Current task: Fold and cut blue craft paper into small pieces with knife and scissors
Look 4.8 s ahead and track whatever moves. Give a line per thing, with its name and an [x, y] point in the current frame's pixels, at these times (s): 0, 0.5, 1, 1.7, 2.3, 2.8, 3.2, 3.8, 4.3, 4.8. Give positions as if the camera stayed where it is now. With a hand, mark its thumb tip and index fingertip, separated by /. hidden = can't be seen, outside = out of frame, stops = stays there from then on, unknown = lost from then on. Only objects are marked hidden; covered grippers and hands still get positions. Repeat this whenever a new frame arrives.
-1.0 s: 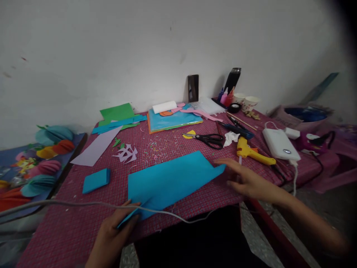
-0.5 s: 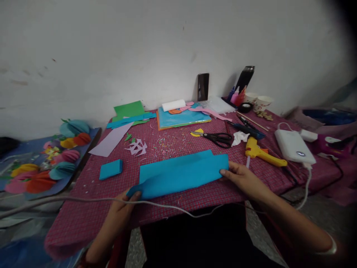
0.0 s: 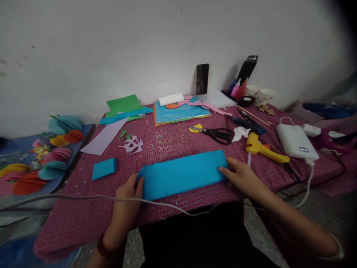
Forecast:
large blue craft paper sheet: [183, 174] [178, 178] [179, 181] [175, 181] [179, 177] [181, 181] [170, 174] [174, 179] [181, 177] [181, 180]
left hand: [142, 180]/[141, 186] [142, 177]/[137, 174] [141, 181]/[137, 194] [141, 180]/[141, 176] [181, 166]/[182, 161] [198, 166]/[192, 166] [181, 156]/[182, 154] [186, 135]/[181, 141] [192, 136]/[186, 143] [191, 139]/[186, 138]
right hand: [219, 169]/[217, 168] [218, 169]/[219, 172] [218, 166]/[224, 174] [215, 161]/[217, 164] [215, 160]/[216, 159] [220, 156]/[222, 161] [202, 132]/[203, 143] [194, 135]/[197, 146] [202, 138]/[204, 149] [200, 143]/[204, 152]

